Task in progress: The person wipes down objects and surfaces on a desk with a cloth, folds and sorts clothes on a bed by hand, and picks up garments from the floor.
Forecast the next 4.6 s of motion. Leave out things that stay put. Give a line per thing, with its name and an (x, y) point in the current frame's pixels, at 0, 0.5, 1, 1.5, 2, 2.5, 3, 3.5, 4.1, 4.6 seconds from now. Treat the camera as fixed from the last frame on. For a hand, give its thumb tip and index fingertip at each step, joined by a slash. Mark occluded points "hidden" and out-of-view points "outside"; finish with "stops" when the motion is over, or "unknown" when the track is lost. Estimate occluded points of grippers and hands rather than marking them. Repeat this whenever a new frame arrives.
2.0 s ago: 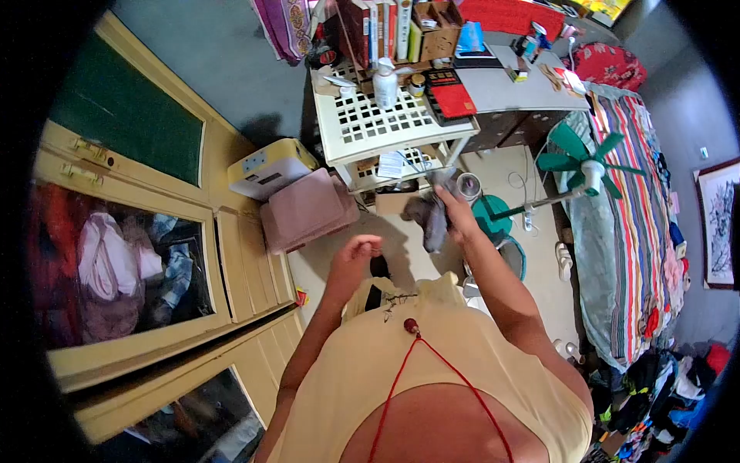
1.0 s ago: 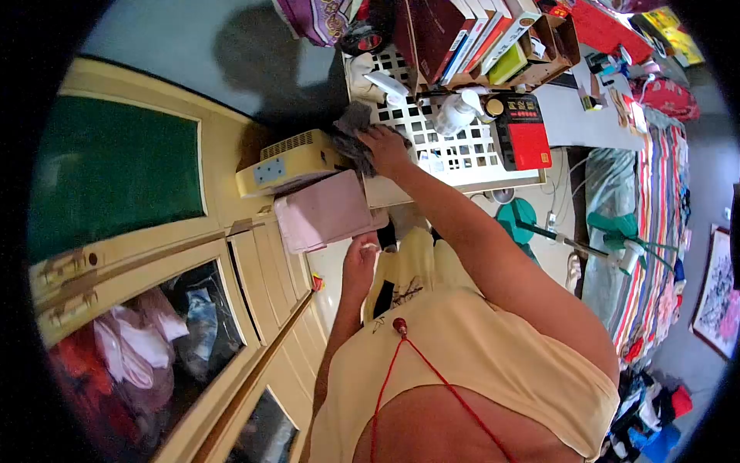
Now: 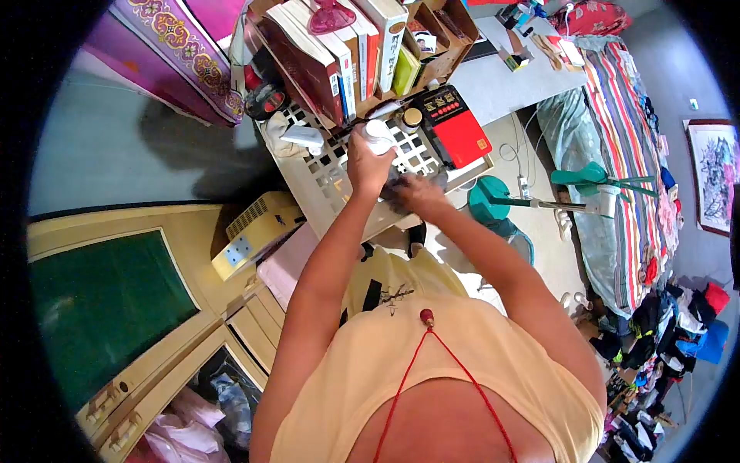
gray wiping cloth: (407, 190) (356, 164) (368, 188) (353, 206) (355, 202) (384, 161) (402, 175) (398, 170) (413, 181) (392, 131)
white pump bottle: (377, 137) (344, 184) (350, 194) (346, 192) (321, 191) (304, 188) (305, 169) (305, 173) stops
small jar with gold lid: (412, 118) (412, 118) (412, 118) (412, 118) (412, 118) (412, 118) (412, 118) (412, 118) (408, 121) (362, 154)
left hand: (394, 148)/(361, 126) (364, 195)/(335, 168) (356, 201)/(318, 183) (348, 205)/(334, 182) (317, 191)/(301, 185) (305, 191)/(294, 181) (310, 168)/(296, 159) (347, 205)/(334, 180) (425, 124)/(414, 108) (379, 155)/(368, 140)
right hand: (404, 203)/(394, 190) (367, 181)/(362, 166) (363, 217)/(363, 194) (350, 214)/(354, 184) (368, 210)/(359, 188) (395, 164)/(396, 154) (417, 193)/(421, 184) (405, 195)/(411, 179) (423, 202)/(422, 175) (409, 144)/(408, 126)

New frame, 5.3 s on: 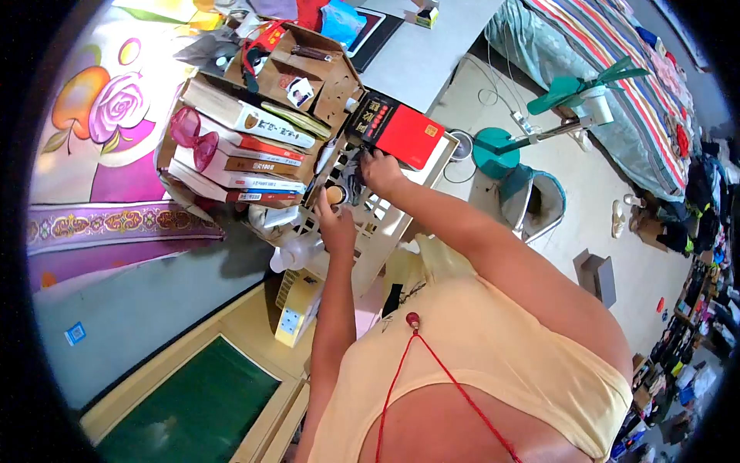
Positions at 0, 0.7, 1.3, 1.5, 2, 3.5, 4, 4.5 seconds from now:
gray wiping cloth: (353, 176) (381, 136) (415, 149) (458, 139) (450, 162) (365, 123) (412, 142) (414, 150)
red and black box: (398, 130) (398, 130) (393, 128) (392, 131) (389, 122) (386, 185) (383, 179) (383, 178)
left hand: (347, 206)/(326, 187) (399, 180)/(380, 162) (418, 163)/(383, 139) (415, 149)/(374, 138) (432, 120)/(371, 127) (411, 192)/(366, 187) (412, 189)/(368, 178) (417, 188)/(370, 176)
right hand: (374, 174)/(367, 161) (403, 161)/(396, 136) (443, 160)/(438, 148) (479, 156)/(486, 154) (465, 185)/(465, 174) (380, 120)/(370, 113) (444, 151)/(445, 148) (437, 146)/(436, 141)

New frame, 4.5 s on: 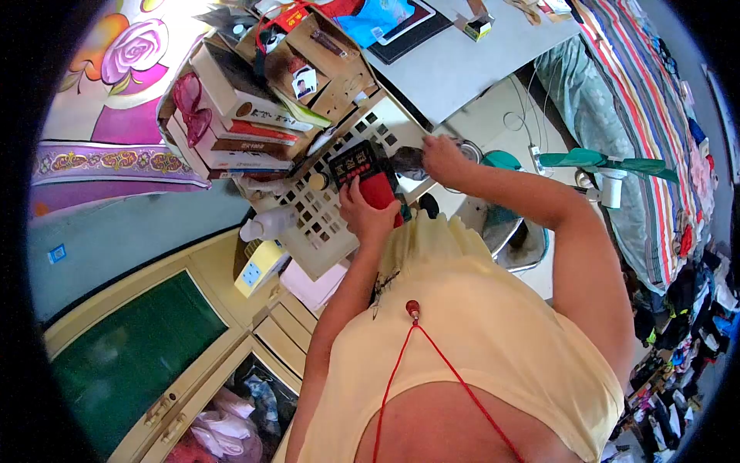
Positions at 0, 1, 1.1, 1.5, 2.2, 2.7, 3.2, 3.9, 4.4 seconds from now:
gray wiping cloth: (408, 162) (469, 98) (439, 73) (409, 78) (500, 160) (478, 299) (472, 356) (528, 383) (596, 348)
red and black box: (368, 182) (399, 144) (399, 145) (397, 153) stops
left hand: (394, 204)/(354, 178) (414, 159)/(382, 137) (406, 163)/(381, 141) (378, 213)/(371, 196) (373, 214)/(374, 200) (394, 243)/(397, 234) (425, 293)/(433, 288) (563, 343)/(568, 339) (626, 296)/(630, 292)
right hand: (432, 166)/(433, 160) (463, 104)/(467, 87) (437, 104)/(436, 87) (423, 104)/(414, 89) (494, 167)/(496, 165) (478, 296)/(484, 293) (478, 355)/(480, 356) (537, 386)/(531, 383) (604, 349)/(603, 343)

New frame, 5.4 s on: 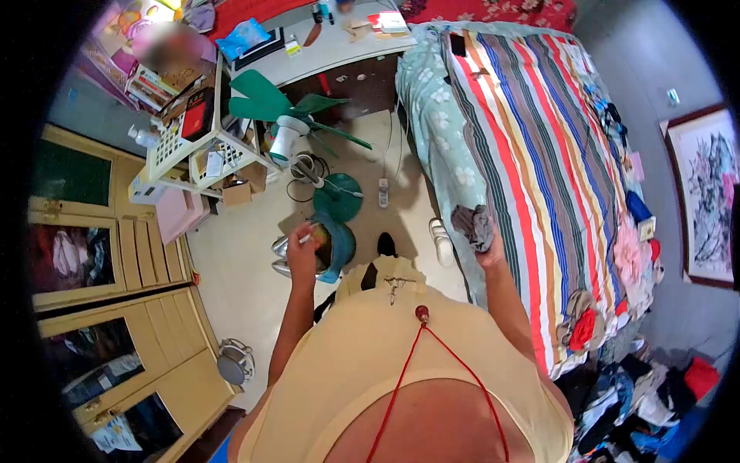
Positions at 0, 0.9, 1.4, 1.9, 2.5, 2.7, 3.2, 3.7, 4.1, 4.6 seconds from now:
gray wiping cloth: (473, 226) (440, 81) (421, 54) (414, 35) (353, 27) (347, 30) (264, 45) (256, 64) (295, 39) (294, 38)
small green and yellow carton: (293, 46) (293, 46) (293, 46) (293, 46) (293, 46) (296, 50) (241, 79) stops
left hand: (312, 241)/(312, 228) (270, 160)/(265, 156) (287, 141)/(281, 135) (200, 89)/(199, 87) (294, 55)/(287, 37) (298, 55)/(293, 44) (247, 82)/(237, 79) (247, 84)/(235, 78) (247, 86)/(234, 79) (246, 81)/(226, 74)
right hand: (489, 218)/(477, 212) (447, 67)/(437, 72) (425, 41)/(418, 49) (417, 26)/(414, 32) (354, 21)/(356, 26) (347, 23)/(349, 30) (267, 44)/(265, 43) (267, 68)/(254, 65) (297, 42)/(295, 38) (295, 46)/(291, 40)

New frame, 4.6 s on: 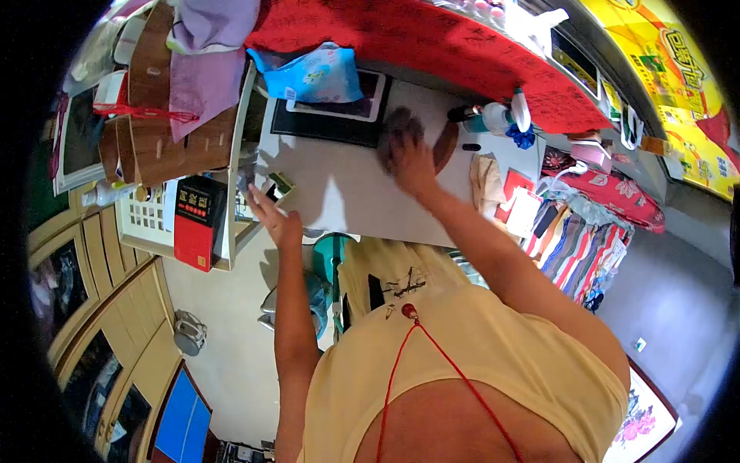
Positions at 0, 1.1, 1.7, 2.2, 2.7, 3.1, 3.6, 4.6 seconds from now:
gray wiping cloth: (399, 137) (443, 192) (409, 119) (372, 197) (437, 197) (458, 203) (448, 179) (445, 164)
brown wooden comb: (445, 146) (382, 182) (331, 184) (351, 169) (387, 179) stops
small black tube: (472, 147) (472, 147) (472, 147) (472, 147) (472, 147) (472, 147) (441, 153) (412, 95)
left hand: (290, 210)/(256, 180) (382, 212)/(372, 188) (326, 212)/(317, 199) (339, 192)/(337, 177) (374, 204)/(381, 182) (477, 163)/(470, 140) (449, 157)/(445, 147) (419, 100)/(416, 92)
right hand: (392, 161)/(394, 136) (425, 220)/(442, 189) (403, 145)/(399, 120) (380, 225)/(367, 203) (432, 225)/(433, 194) (443, 222)/(450, 193) (438, 201)/(446, 174) (443, 186)/(449, 157)

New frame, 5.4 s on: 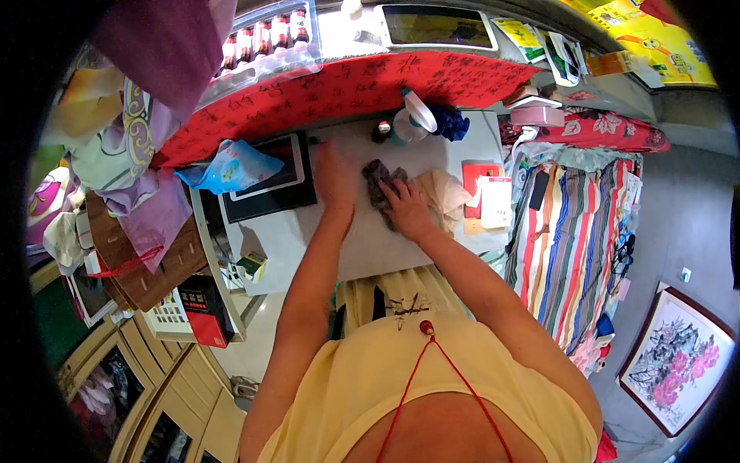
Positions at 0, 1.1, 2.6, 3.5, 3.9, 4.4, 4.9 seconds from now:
gray wiping cloth: (384, 188) (386, 221) (476, 246) (420, 167) (425, 208) (401, 142) (438, 184)
small dark bottle: (380, 131) (342, 165) (345, 125) stops
beige cloth: (443, 197) (443, 197) (464, 199) (357, 189) stops
clear spray bottle with white trigger: (413, 119) (413, 119) (413, 119) (413, 119) (398, 121) (350, 173) (391, 133)
left hand: (354, 153)/(331, 135) (348, 167)/(339, 158) (449, 215)/(449, 197) (398, 164)/(382, 133) (416, 144)/(391, 117) (380, 189)/(344, 161) (402, 156)/(392, 125)
right hand: (389, 211)/(383, 182) (385, 245)/(382, 218) (472, 263)/(485, 240) (412, 186)/(419, 153) (422, 233)/(423, 202) (386, 156)/(399, 129) (421, 199)/(444, 173)

